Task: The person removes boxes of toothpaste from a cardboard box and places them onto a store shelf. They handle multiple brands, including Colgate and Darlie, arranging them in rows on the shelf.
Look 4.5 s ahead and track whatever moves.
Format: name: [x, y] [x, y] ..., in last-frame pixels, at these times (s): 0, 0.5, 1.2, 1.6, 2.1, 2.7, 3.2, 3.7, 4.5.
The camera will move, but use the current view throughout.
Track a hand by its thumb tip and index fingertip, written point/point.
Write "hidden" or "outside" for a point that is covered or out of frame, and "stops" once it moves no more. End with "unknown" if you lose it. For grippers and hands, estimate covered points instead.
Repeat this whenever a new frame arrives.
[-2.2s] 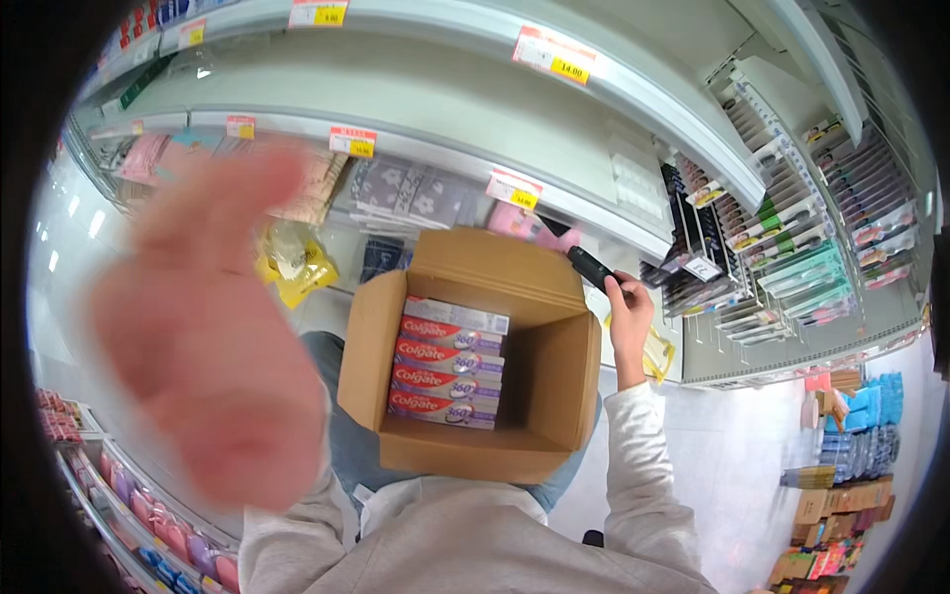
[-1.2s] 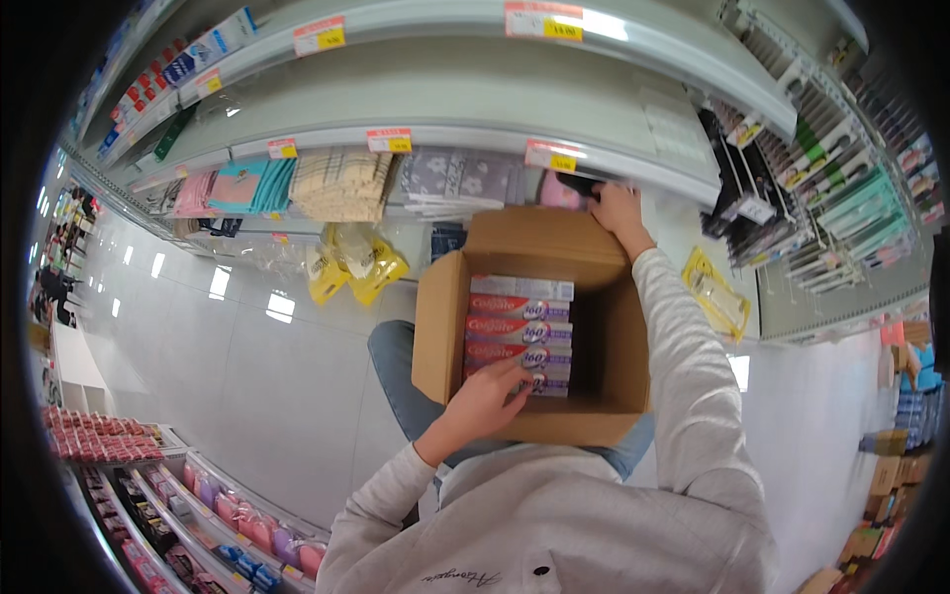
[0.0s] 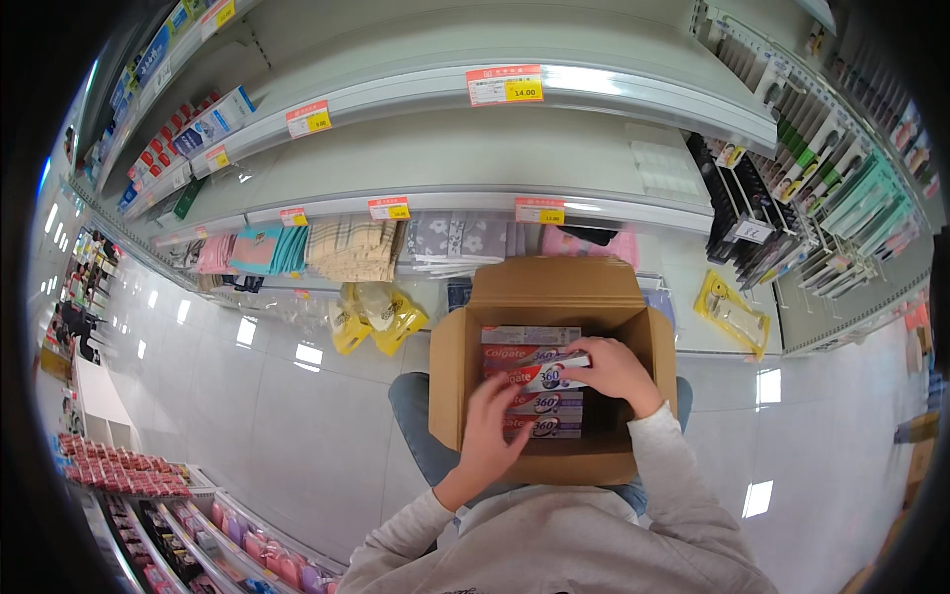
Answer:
Colgate 360 toothpaste box: [540, 374] [579, 309] [552, 156] [529, 170] [534, 173] [534, 173] [534, 173] [534, 173] hidden
Colgate 360 toothpaste box: hidden hidden [533, 380] [533, 380] [533, 380] [533, 380] [530, 378] [564, 366] [561, 163]
left hand: [527, 423]/[516, 388] [517, 352]/[501, 313] [509, 194]/[484, 149] [499, 201]/[467, 158] [521, 315]/[515, 272] [529, 433]/[525, 419] [533, 413]/[536, 394] [519, 383]/[497, 337] [509, 219]/[480, 159]
right hand: [562, 378]/[571, 352] [629, 304]/[646, 286] [591, 161]/[620, 146] [573, 182]/[598, 160] [598, 235]/[624, 188] [559, 419]/[566, 404] [569, 412]/[568, 391] [599, 348]/[614, 330] [617, 203]/[639, 171]

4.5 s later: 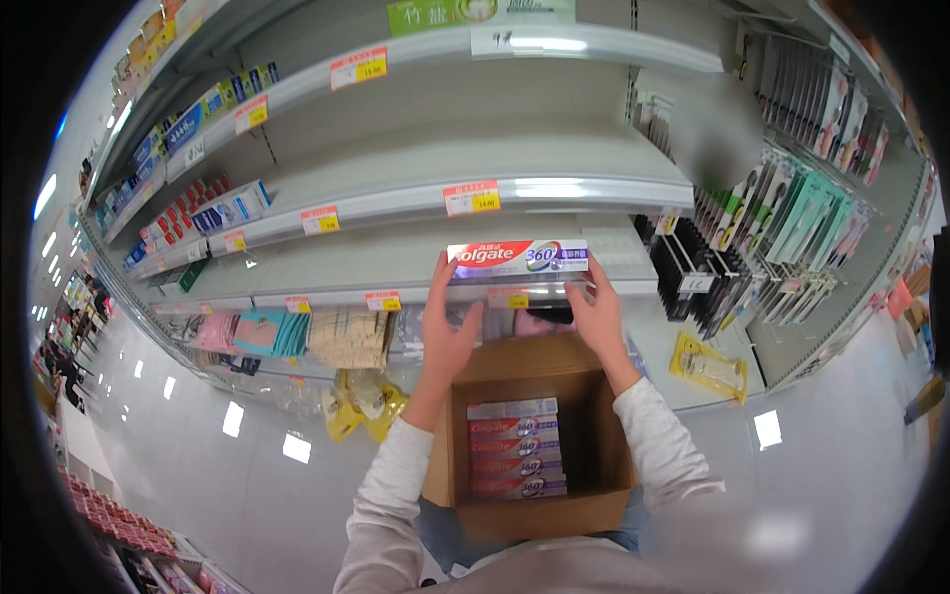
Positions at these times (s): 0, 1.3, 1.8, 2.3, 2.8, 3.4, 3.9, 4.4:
Colgate 360 toothpaste box: [517, 258] [497, 244] stops
Colgate 360 toothpaste box: [518, 487] [518, 487] [518, 487] [518, 487] [522, 494] [519, 437] [521, 311] [498, 228]
left hand: [479, 307]/[453, 260] [473, 264]/[440, 236] [472, 262]/[449, 246] [489, 341]/[477, 313] [512, 500]/[514, 481] [493, 473]/[476, 432] [478, 350]/[449, 310] [451, 229]/[446, 216]
right hand: [568, 285]/[584, 255] [527, 280]/[555, 240] [528, 281]/[550, 240] [533, 350]/[532, 344] [548, 504]/[549, 496] [551, 440]/[559, 411] [582, 303]/[593, 291] [545, 233]/[554, 218]

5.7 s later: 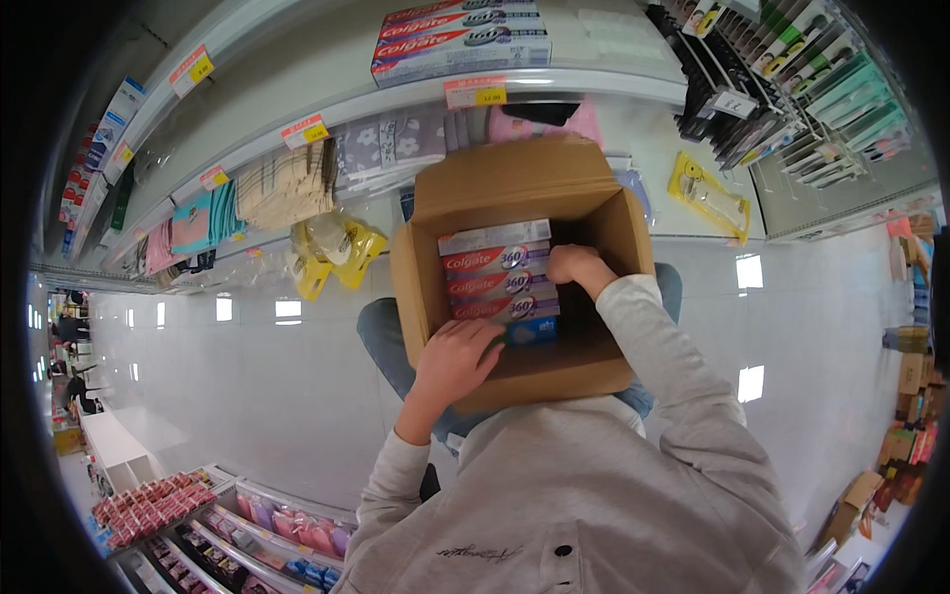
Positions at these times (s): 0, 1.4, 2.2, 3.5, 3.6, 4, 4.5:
Colgate 360 toothpaste box: [503, 307] [517, 166] [455, 0] hidden hidden outside outside
Colgate 360 toothpaste box: [499, 284] [499, 284] [499, 284] [496, 286] [495, 287] [505, 290] [535, 261]
left hand: [498, 347]/[500, 328] [455, 190]/[402, 153] outside/[401, 4] [499, 324]/[499, 309] [497, 320]/[495, 306] [491, 320]/[493, 300] [471, 282]/[432, 246]
right hand: [548, 271]/[553, 264] [612, 175]/[622, 148] [513, 5]/[519, 7] [527, 282]/[540, 273] [524, 286]/[538, 278] [540, 290]/[553, 272] [609, 258]/[618, 233]

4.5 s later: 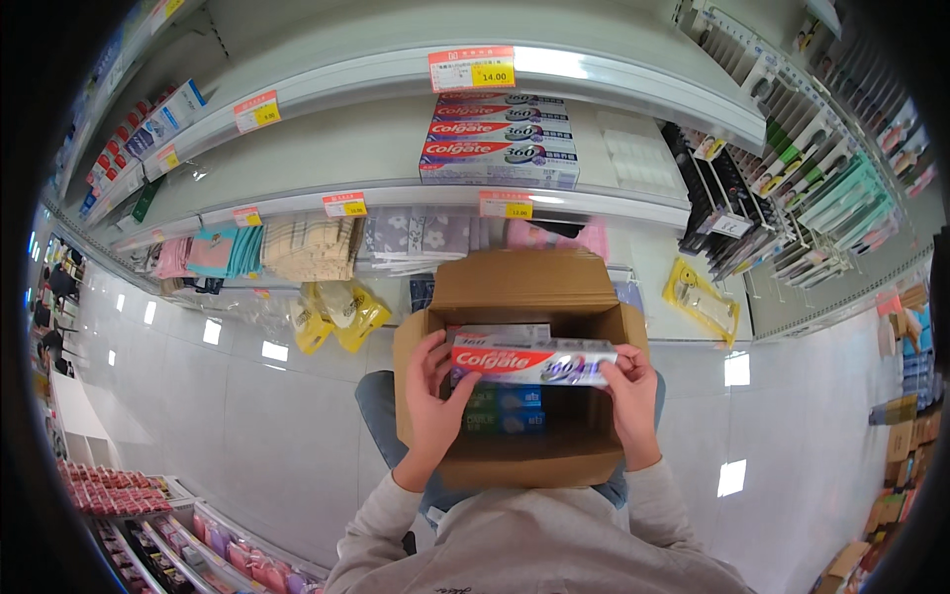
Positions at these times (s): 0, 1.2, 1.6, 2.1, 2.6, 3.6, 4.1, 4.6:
Colgate 360 toothpaste box: [533, 362] [499, 92] hidden hidden hidden hidden hidden hidden
Colgate 360 toothpaste box: [498, 354] [498, 354] [498, 354] [498, 354] [497, 361] [521, 180] [503, 120] [503, 118]
left hand: [475, 376]/[445, 339] [429, 69]/[443, 69] [417, 87]/[422, 86] [479, 416]/[487, 409] [477, 407]/[480, 398] [437, 220]/[418, 182] [430, 129]/[430, 123] [431, 132]/[416, 120]
right hand: [600, 366]/[611, 344] [558, 90]/[555, 92] [539, 89]/[542, 91] [553, 381]/[561, 376] [534, 364]/[543, 367] [601, 204]/[601, 186] [551, 150]/[577, 135] [570, 147]/[588, 129]

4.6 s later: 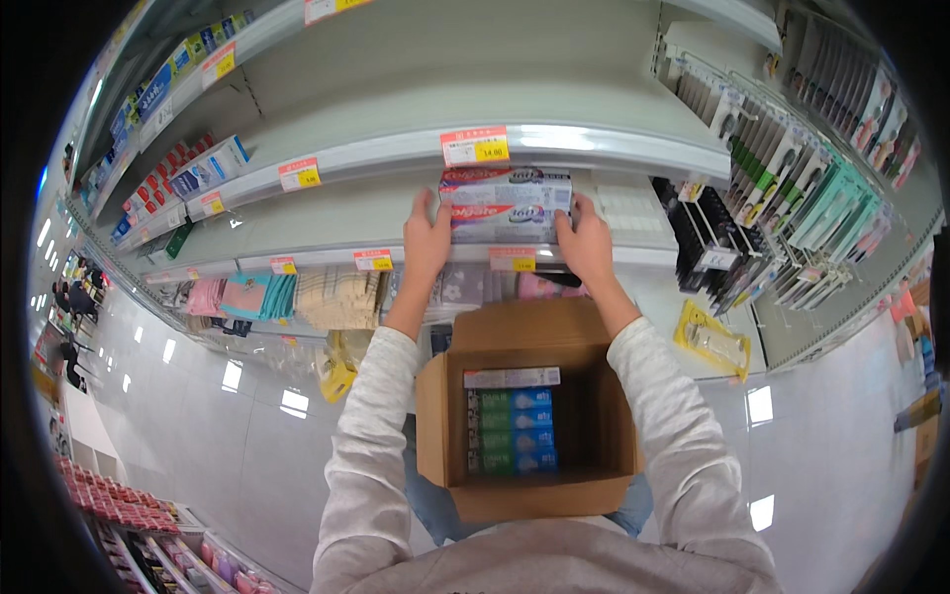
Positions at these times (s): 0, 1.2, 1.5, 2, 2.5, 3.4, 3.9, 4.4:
Colgate 360 toothpaste box: [511, 377] [520, 395] [530, 400] [505, 227] [501, 207] stops
left hand: [444, 201]/[430, 190] [495, 430]/[492, 403] [484, 426]/[454, 389] [455, 260]/[425, 228] [463, 235]/[427, 201] [494, 438]/[496, 429] stops
right hand: [562, 208]/[578, 189] [545, 402]/[553, 381] [581, 420]/[589, 377] [568, 250]/[588, 216] [552, 240]/[574, 204] [541, 419]/[545, 415] [535, 470]/[548, 451] [547, 472]/[558, 458]

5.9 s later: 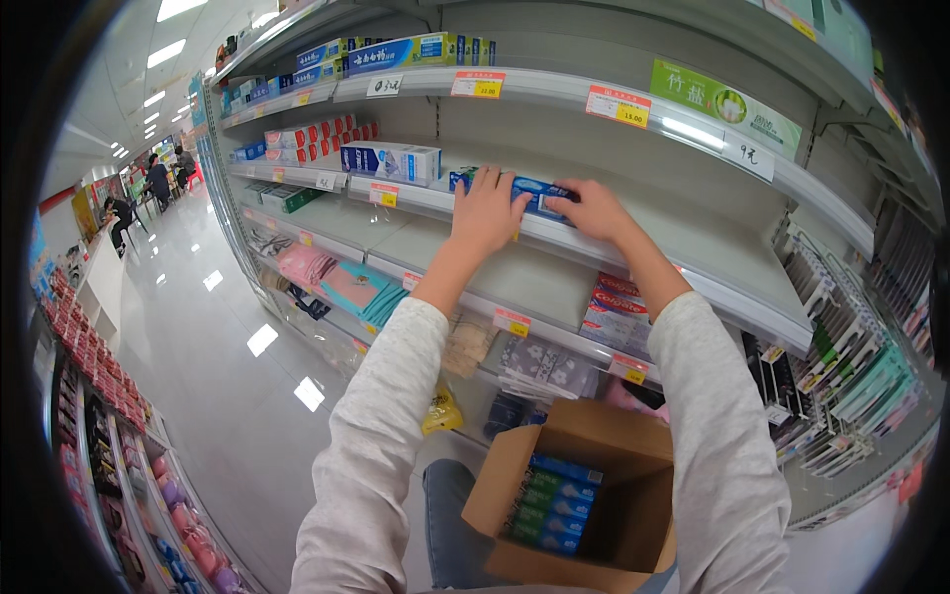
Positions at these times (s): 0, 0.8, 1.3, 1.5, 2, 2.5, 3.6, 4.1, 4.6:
green and blue Darlie toothpaste box: [514, 193] [498, 189] [498, 189] [498, 189] [498, 189] [498, 189] [487, 190] stops
green and blue Darlie toothpaste box: [552, 503] [552, 503] [552, 503] [552, 503] [550, 500] [576, 491] [610, 184] [502, 168] [499, 172]
left hand: [524, 198]/[512, 171] [560, 356]/[573, 313] [544, 500]/[554, 486] [540, 505]/[550, 497] [538, 500]/[548, 495] [544, 507]/[555, 487] [523, 196]/[513, 174] [530, 201]/[517, 185] [540, 192]/[525, 176]
right hand: [550, 201]/[554, 189] [585, 229]/[583, 185] [589, 500]/[588, 500] [575, 511]/[577, 509] [564, 513]/[566, 515] [587, 510]/[600, 498] [647, 245]/[662, 203] [529, 185]/[529, 171] [540, 181]/[532, 175]

